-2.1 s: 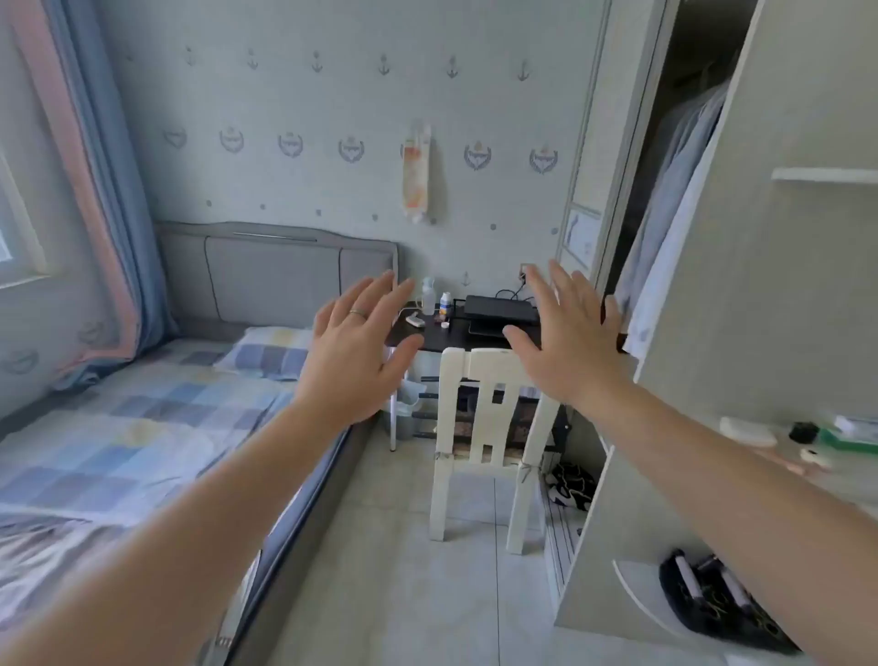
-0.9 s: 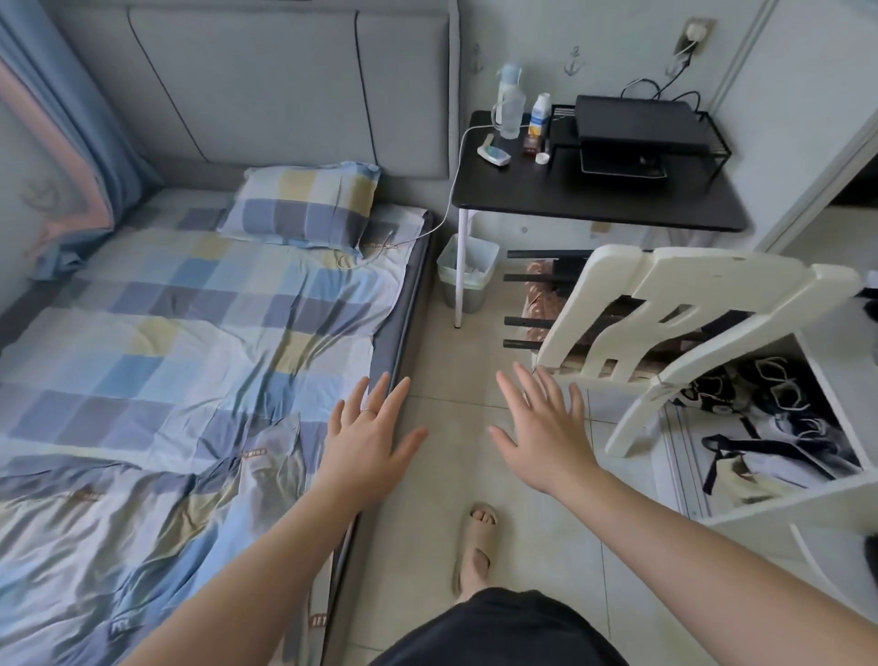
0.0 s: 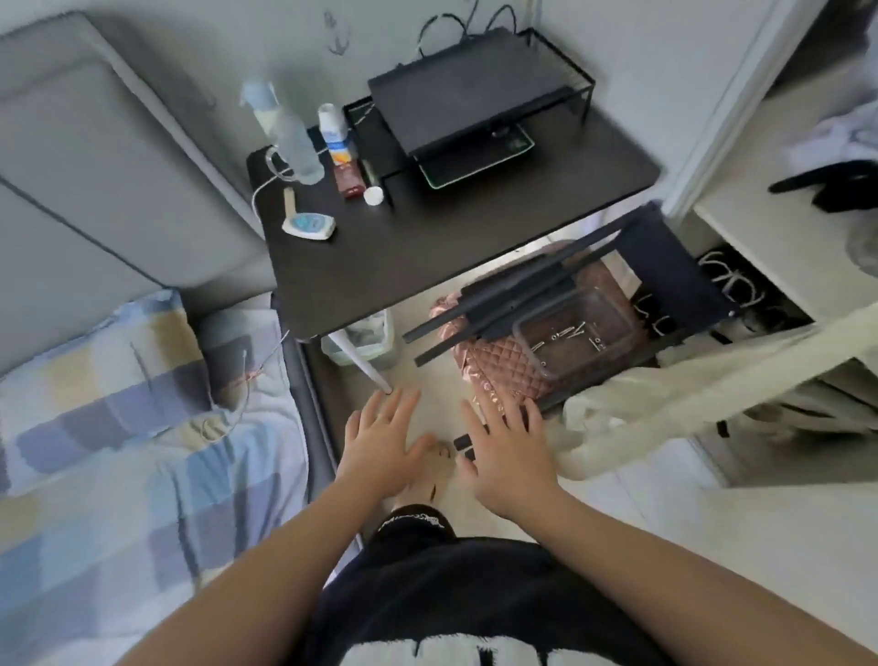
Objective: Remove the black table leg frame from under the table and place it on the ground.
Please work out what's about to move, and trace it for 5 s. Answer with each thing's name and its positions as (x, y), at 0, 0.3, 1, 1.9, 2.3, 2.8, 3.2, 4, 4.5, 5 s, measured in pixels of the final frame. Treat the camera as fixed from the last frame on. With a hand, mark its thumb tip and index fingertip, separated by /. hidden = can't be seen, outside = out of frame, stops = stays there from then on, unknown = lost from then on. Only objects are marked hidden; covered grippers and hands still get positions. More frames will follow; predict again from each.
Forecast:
black table leg frame: (590, 309) (590, 309) (564, 328) (580, 309) (570, 305) (565, 298) (558, 296) (402, 122) hidden hidden
left hand: (430, 426)/(414, 386) (421, 376)/(426, 350) (433, 355)/(428, 319) (464, 332)/(451, 333) (445, 345)/(432, 350) (418, 345)/(397, 346) (396, 364)/(370, 367) (223, 420)/(199, 448) (596, 551)/(488, 496) unknown
right hand: (455, 448)/(462, 392) (448, 405)/(471, 370) (452, 424)/(484, 442) (501, 392)/(498, 397) (469, 384)/(471, 388) (446, 384)/(446, 387) (429, 413)/(430, 429) (316, 448)/(320, 516) outside unknown

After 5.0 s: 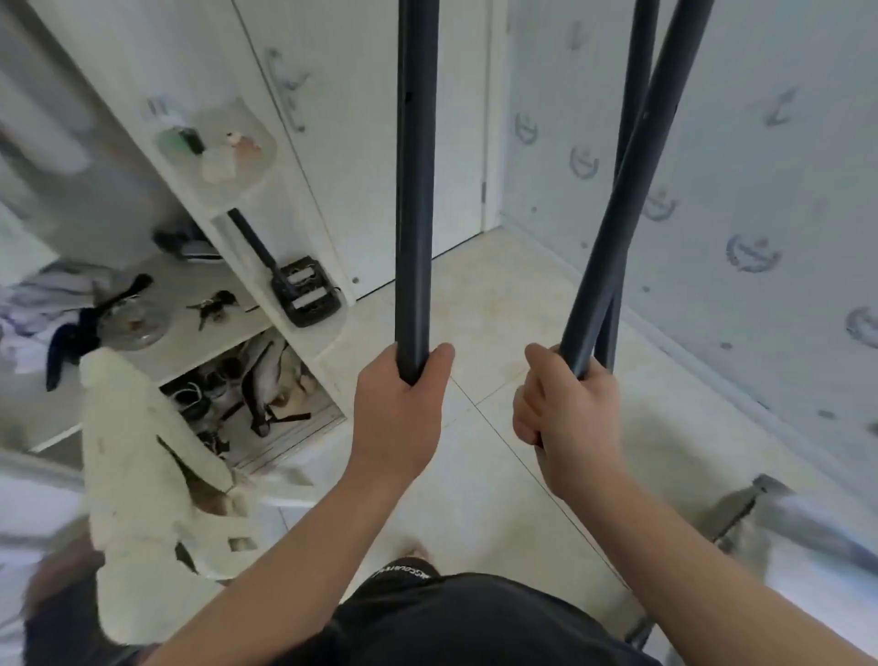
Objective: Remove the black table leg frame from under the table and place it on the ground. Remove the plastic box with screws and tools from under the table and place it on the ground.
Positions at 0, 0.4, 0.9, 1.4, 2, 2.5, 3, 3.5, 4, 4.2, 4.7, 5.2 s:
black table leg frame: (521, 151) (638, 275) (577, 445) (558, 493) (576, 463) stops
translucent plastic box of screws: (140, 574) (140, 574) (140, 574) (140, 574) (140, 574) (140, 574) (140, 574) (140, 574) (140, 574) (140, 574) (137, 576) (95, 607)
left hand: (446, 346)/(414, 386) (553, 330)/(533, 339) (559, 374)/(555, 377) (558, 402)/(557, 405) (584, 373)/(581, 354) (545, 382)/(541, 344) (425, 449)/(394, 401) (47, 615)/outside outside outside (119, 649)/(122, 656) outside
right hand: (527, 361)/(563, 386) (612, 371)/(626, 375) (629, 432)/(629, 423) (642, 466)/(635, 465) (653, 422)/(669, 406) (592, 402)/(610, 367) (464, 445)/(460, 395) (80, 616)/(65, 538) outside outside/(51, 627) (165, 617)/(192, 588) (132, 622)/(126, 622)

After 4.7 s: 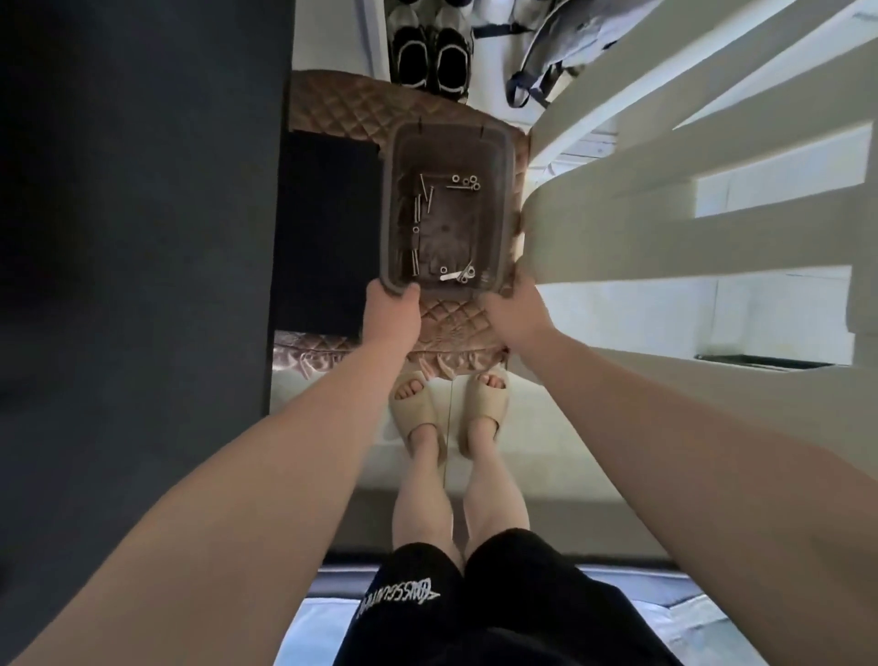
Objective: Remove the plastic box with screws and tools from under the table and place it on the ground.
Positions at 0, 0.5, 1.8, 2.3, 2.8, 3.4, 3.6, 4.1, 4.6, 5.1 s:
translucent plastic box of screws: (447, 209) (449, 230) hidden outside outside (739, 505) (700, 476) (683, 450) (673, 443) (673, 443)
right hand: (483, 294)/(502, 277) (504, 296)/(510, 296) unknown

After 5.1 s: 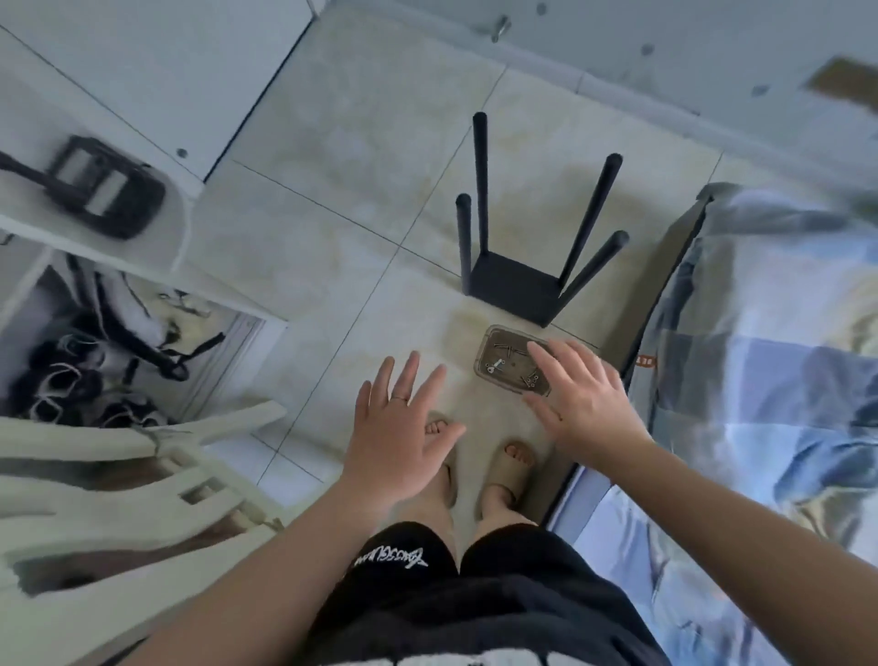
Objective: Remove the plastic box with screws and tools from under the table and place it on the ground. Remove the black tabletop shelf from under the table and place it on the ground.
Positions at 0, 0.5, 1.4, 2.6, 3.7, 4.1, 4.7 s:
left hand: (458, 419)/(440, 361) (242, 510)/(163, 430) outside outside outside outside unknown
right hand: (528, 394)/(535, 345) (310, 501)/(279, 383) outside outside/(157, 661) outside outside unknown

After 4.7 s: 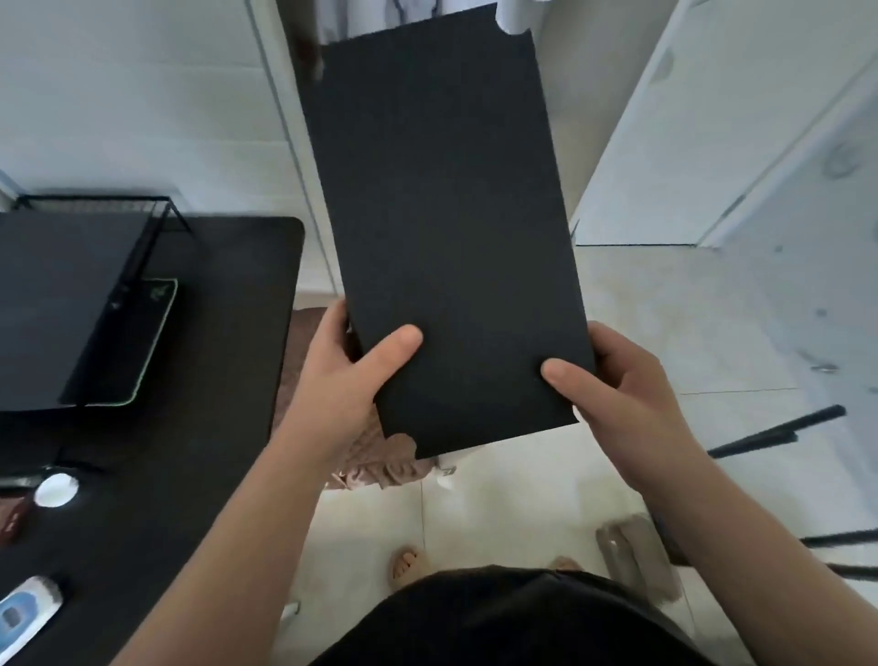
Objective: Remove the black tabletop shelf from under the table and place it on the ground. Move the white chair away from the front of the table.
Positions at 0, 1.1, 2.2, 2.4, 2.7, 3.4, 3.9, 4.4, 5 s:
black notched shelf panel: (446, 233) (812, 390) (594, 456) (592, 457) (593, 457) (616, 448) (616, 448) (616, 448) hidden
left hand: (420, 334)/(386, 288) (774, 383)/(749, 398) (580, 469)/(576, 468) (583, 480)/(578, 474) (585, 484)/(589, 478) (610, 451)/(586, 426) (676, 385)/(637, 345) (691, 289)/(636, 234) (444, 265)/(393, 245)
right hand: (549, 365)/(532, 340) (858, 413)/(816, 422) (612, 464)/(614, 471) (614, 470)/(613, 472) (614, 473)/(618, 473) (641, 449)/(638, 425) (698, 402)/(679, 362) (720, 267)/(670, 229) (487, 198)/(445, 166)

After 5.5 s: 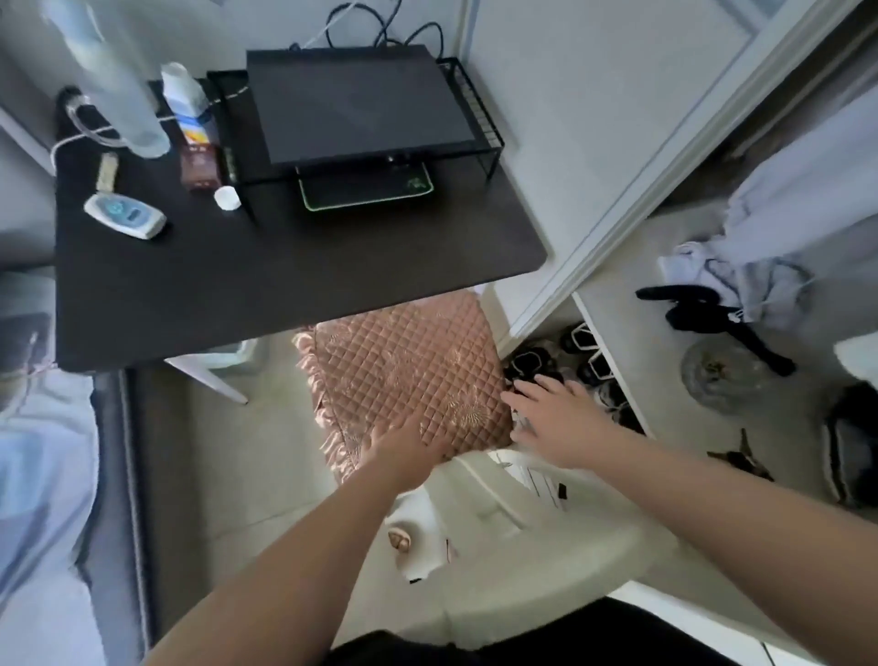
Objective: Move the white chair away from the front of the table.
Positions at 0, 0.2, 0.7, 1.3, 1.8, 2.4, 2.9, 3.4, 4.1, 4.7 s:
white chair with pink cushion: (460, 453) (460, 453) (460, 465) (448, 443) (402, 385) (409, 347) (397, 332) stops
left hand: (448, 433)/(419, 403) (448, 451)/(417, 440) (463, 496)/(461, 515) (452, 466)/(432, 486) (388, 365)/(379, 384) (373, 315)/(356, 343) (380, 258)/(355, 282) (340, 212)/(309, 175) (281, 193)/(264, 100) (319, 315)/(373, 218)
right hand: (510, 427)/(501, 389) (516, 459)/(508, 432) (500, 483)/(502, 487) (475, 468)/(484, 479) (410, 367)/(425, 381) (397, 307)/(424, 328) (408, 241)/(413, 252) (375, 226)/(356, 173) (326, 223)/(344, 147) (384, 378)/(459, 326)

